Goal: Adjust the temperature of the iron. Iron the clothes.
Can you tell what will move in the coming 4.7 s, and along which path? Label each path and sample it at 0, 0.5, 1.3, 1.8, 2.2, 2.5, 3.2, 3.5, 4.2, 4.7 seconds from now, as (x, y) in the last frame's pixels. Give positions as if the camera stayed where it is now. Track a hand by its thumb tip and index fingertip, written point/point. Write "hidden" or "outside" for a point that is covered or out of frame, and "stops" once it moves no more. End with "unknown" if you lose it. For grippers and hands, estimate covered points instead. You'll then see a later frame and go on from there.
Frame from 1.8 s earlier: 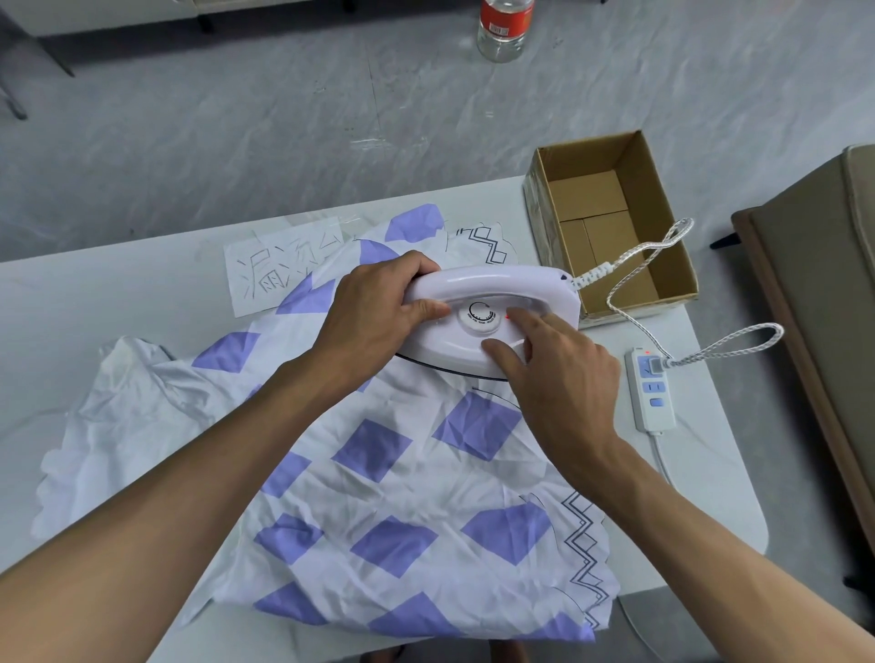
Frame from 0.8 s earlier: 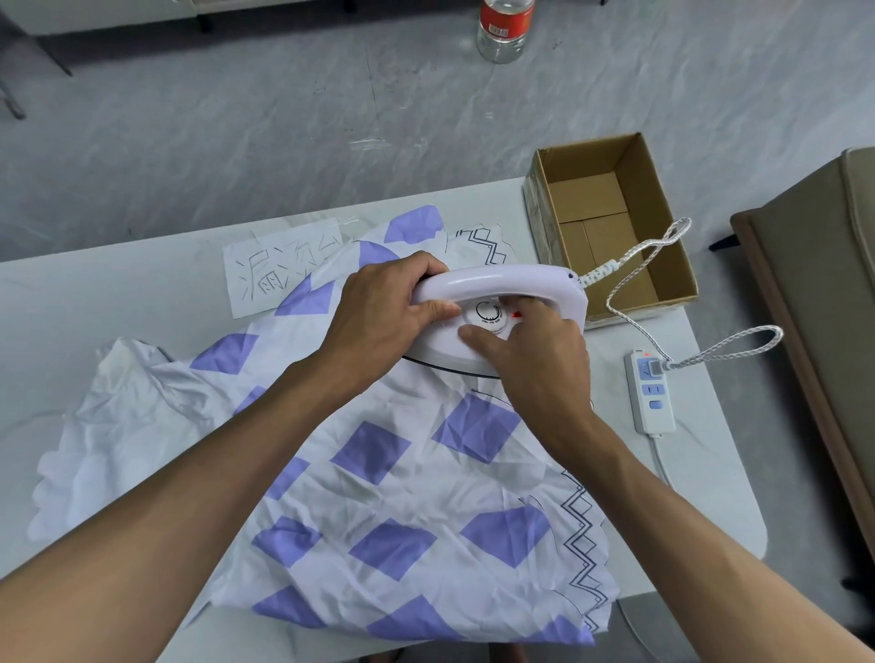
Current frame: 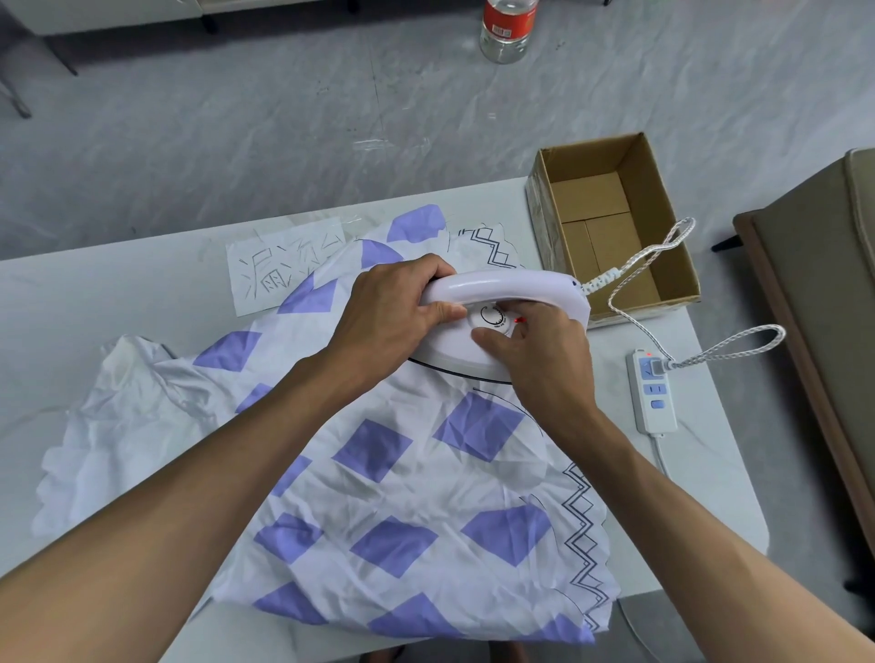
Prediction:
lavender electric iron: (492, 321) (490, 330) (493, 325) (489, 363) (509, 373) (497, 358) (480, 355) (516, 341) (474, 289) (443, 288)
left hand: (462, 303)/(452, 286) (457, 312)/(448, 293) (465, 307)/(453, 290) (456, 330)/(460, 312) (402, 326)/(380, 292) (421, 354)/(397, 315) (422, 325)/(399, 293) (419, 323)/(397, 292) (403, 319)/(389, 291) (403, 319)/(386, 289)
right hand: (478, 326)/(492, 307) (491, 351)/(506, 313) (483, 326)/(503, 307) (499, 353)/(497, 308) (513, 358)/(524, 377) (500, 328)/(511, 347) (480, 331)/(487, 305) (514, 315)/(524, 289) (475, 262)/(480, 243) (442, 264)/(445, 242)

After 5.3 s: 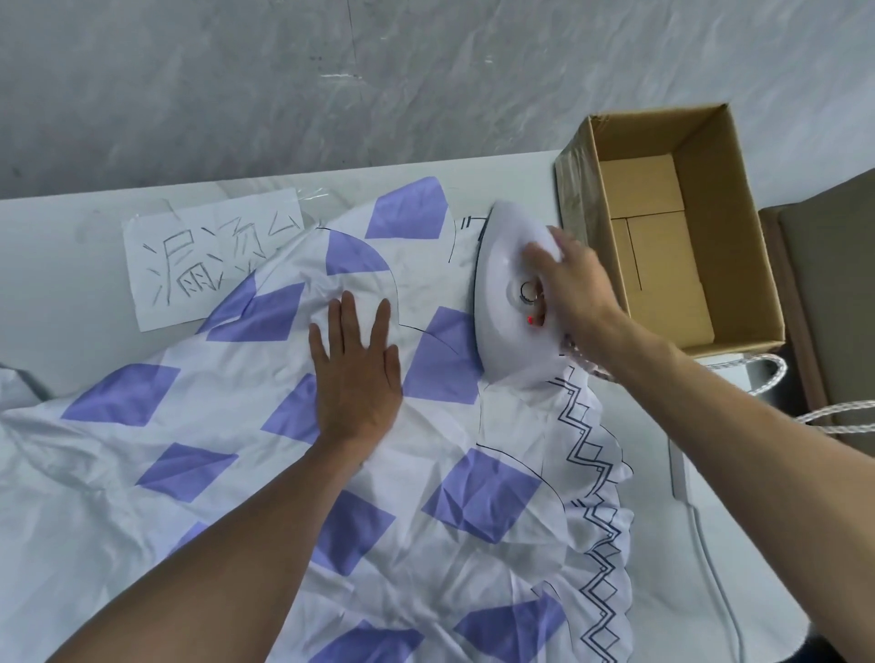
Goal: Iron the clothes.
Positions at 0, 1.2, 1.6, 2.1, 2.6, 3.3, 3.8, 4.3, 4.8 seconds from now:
lavender electric iron: (520, 294) (510, 370) (434, 341) (377, 314) (519, 286) (456, 293) (499, 339) (490, 383) (500, 391)
left hand: (385, 345)/(375, 301) (407, 351)/(388, 307) (335, 330)/(305, 285) (329, 323)/(310, 284) (335, 322)/(326, 282) (333, 325)/(305, 291) (337, 331)/(314, 290) (352, 333)/(333, 297) (377, 226)/(367, 205)
right hand: (534, 246)/(523, 241) (511, 359)/(517, 319) (432, 314)/(441, 285) (371, 284)/(347, 238) (515, 245)/(520, 200) (467, 255)/(458, 208) (508, 311)/(520, 297) (498, 379)/(508, 350) (506, 188)/(510, 188)

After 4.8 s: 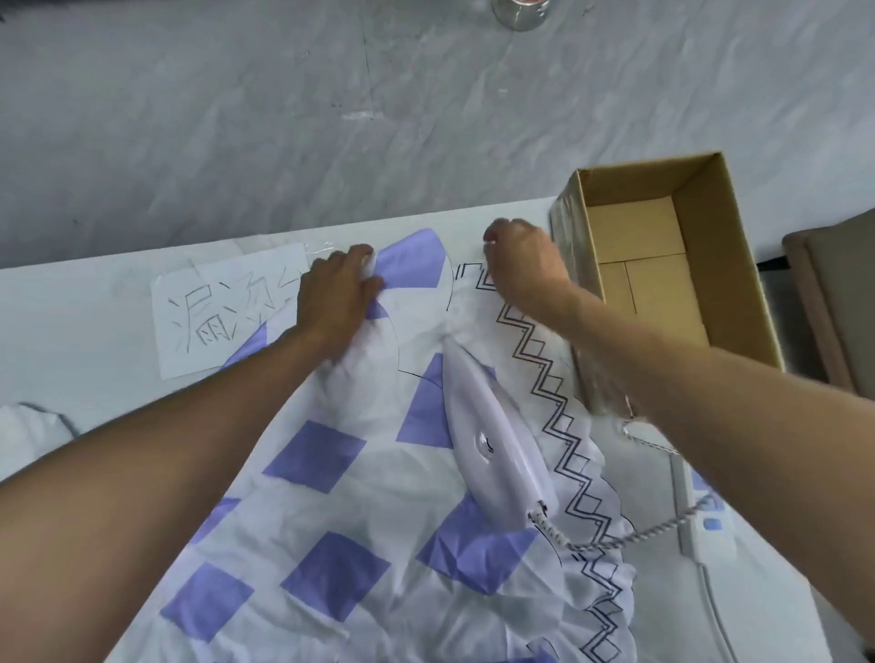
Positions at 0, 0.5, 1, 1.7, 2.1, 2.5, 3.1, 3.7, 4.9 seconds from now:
lavender electric iron: (495, 437) (495, 437) (495, 437) (495, 437) (495, 437) (485, 433) (374, 355) (497, 298) (543, 426)
left hand: (375, 279)/(366, 258) (371, 274)/(376, 271) (396, 297)/(404, 292) (388, 267)/(362, 264) (360, 320)/(360, 284) (370, 409)/(366, 354) (338, 402)/(309, 355) (337, 401)/(318, 355) (339, 443)/(315, 401)
right hand: (493, 242)/(500, 241) (481, 289)/(488, 279) (474, 297)/(490, 298) (466, 216)/(468, 221) (473, 265)/(483, 248) (489, 437)/(499, 402) (364, 328)/(364, 289) (484, 266)/(491, 230) (552, 410)/(544, 363)

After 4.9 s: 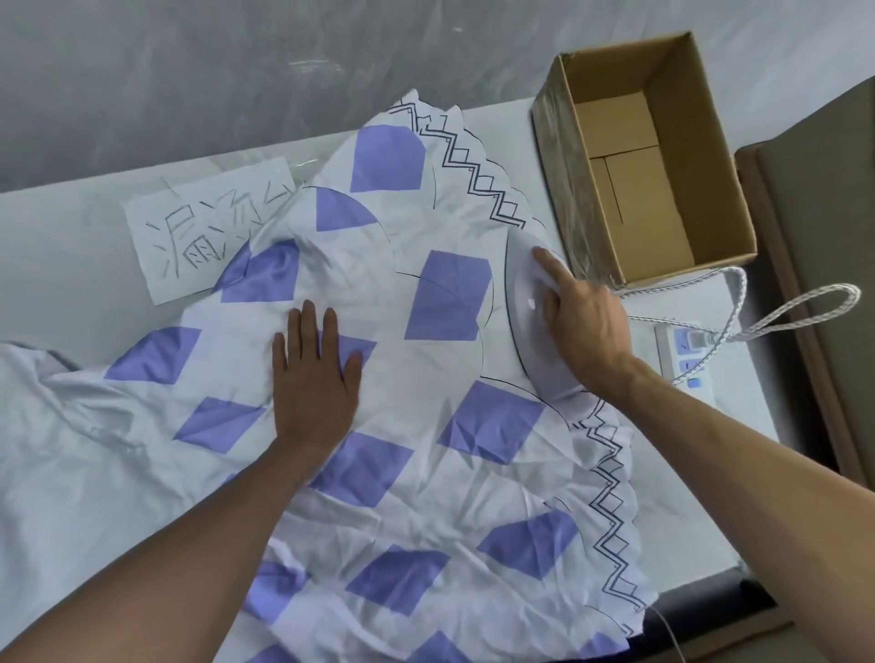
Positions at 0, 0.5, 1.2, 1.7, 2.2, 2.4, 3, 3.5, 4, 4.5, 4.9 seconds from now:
lavender electric iron: (544, 314) (422, 373) (421, 301) (441, 238) (366, 212) (342, 242) (481, 161) (359, 271) (492, 234) (386, 352) (483, 345)
left hand: (349, 351)/(320, 313) (350, 374)/(322, 335) (317, 313)/(286, 281) (320, 295)/(284, 258) (305, 294)/(278, 256) (305, 293)/(276, 256) (306, 294)/(276, 257) (302, 292)/(274, 255) (305, 295)/(277, 254) (282, 327)/(262, 285) (336, 377)/(305, 342)
right hand: (555, 290)/(544, 246) (420, 355)/(401, 301) (411, 275)/(398, 226) (453, 201)/(428, 157) (359, 176)/(338, 129) (332, 201)/(310, 162) (476, 111)/(468, 72) (351, 242)/(330, 198) (497, 201)/(492, 159) (380, 338)/(364, 288) (484, 319)/(468, 276)

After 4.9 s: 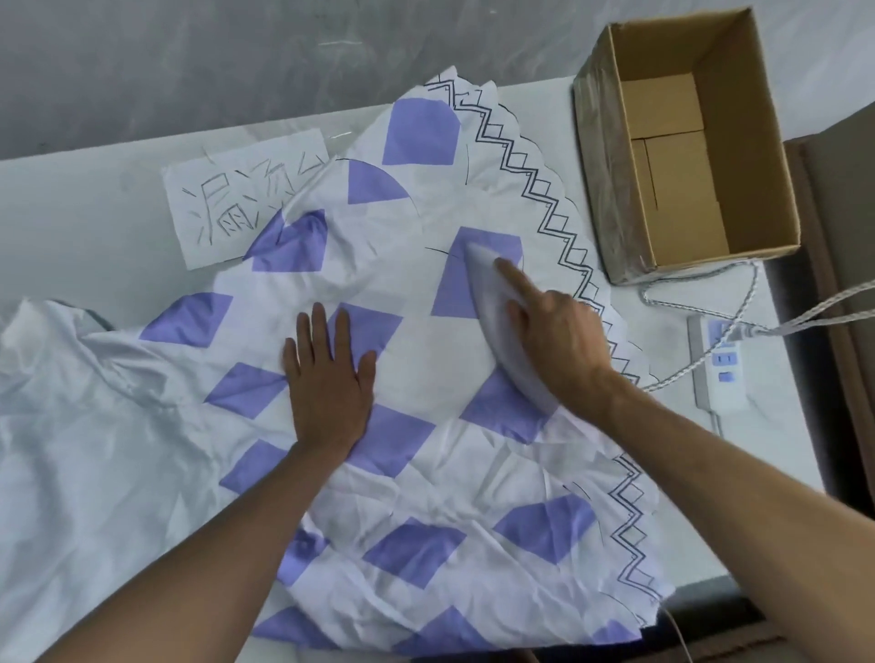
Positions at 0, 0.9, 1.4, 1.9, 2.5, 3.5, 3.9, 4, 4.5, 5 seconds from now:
lavender electric iron: (513, 325) (468, 422) (584, 401) (547, 382) (542, 288) (570, 345) (493, 407) (477, 448) (608, 430) (615, 403)
white garment with purple diamonds: (372, 418) (372, 418) (372, 418) (364, 416) (356, 368) (363, 376) stops
left hand: (362, 351)/(333, 315) (382, 421)/(351, 382) (380, 413)/(347, 378) (334, 305)/(313, 282) (346, 118)/(330, 130) (387, 362)/(361, 317) (406, 449)/(378, 403) (417, 471)/(377, 420) (428, 477)/(383, 417) (522, 622)/(537, 562)
right hand: (516, 299)/(502, 254) (475, 409)/(451, 364) (590, 375)/(574, 326) (542, 339)/(535, 290) (545, 253)/(552, 213) (578, 314)/(583, 270) (493, 404)/(487, 351) (471, 461)/(459, 409) (620, 407)/(620, 361) (618, 375)/(612, 331)

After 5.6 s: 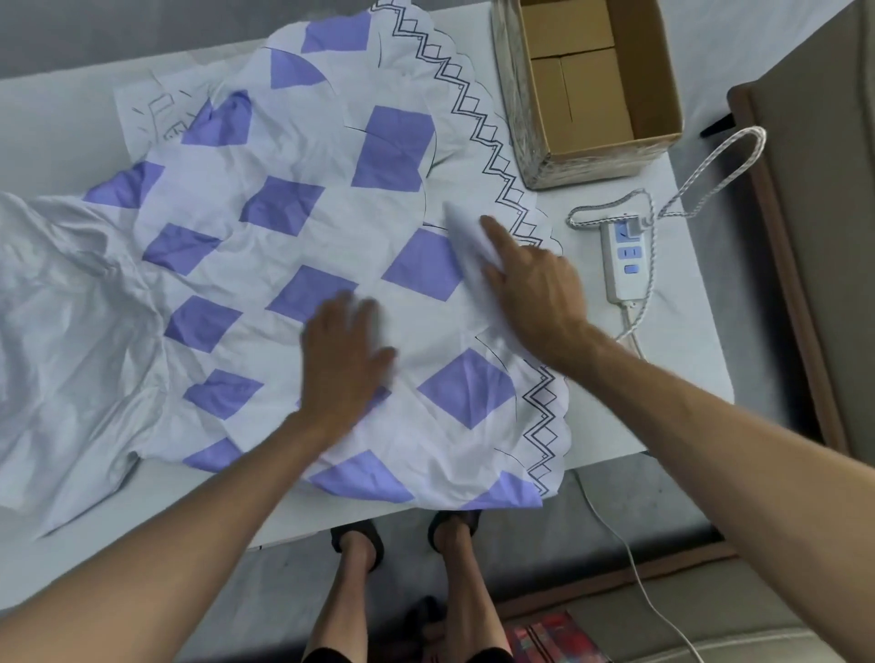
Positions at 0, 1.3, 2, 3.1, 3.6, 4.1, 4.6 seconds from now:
lavender electric iron: (495, 280) (381, 386) (539, 370) (531, 407) (366, 392) (344, 401) (437, 410)
left hand: (385, 348)/(373, 313) (315, 386)/(287, 341) (313, 386)/(287, 339) (312, 417)/(296, 371) (294, 384)/(299, 349) (290, 394)/(292, 353) (312, 390)/(292, 354)
right hand: (492, 258)/(489, 213) (389, 409)/(361, 355) (540, 352)/(534, 309) (521, 403)/(512, 360) (341, 432)/(369, 394) (333, 393)/(363, 402) (423, 409)/(453, 422)

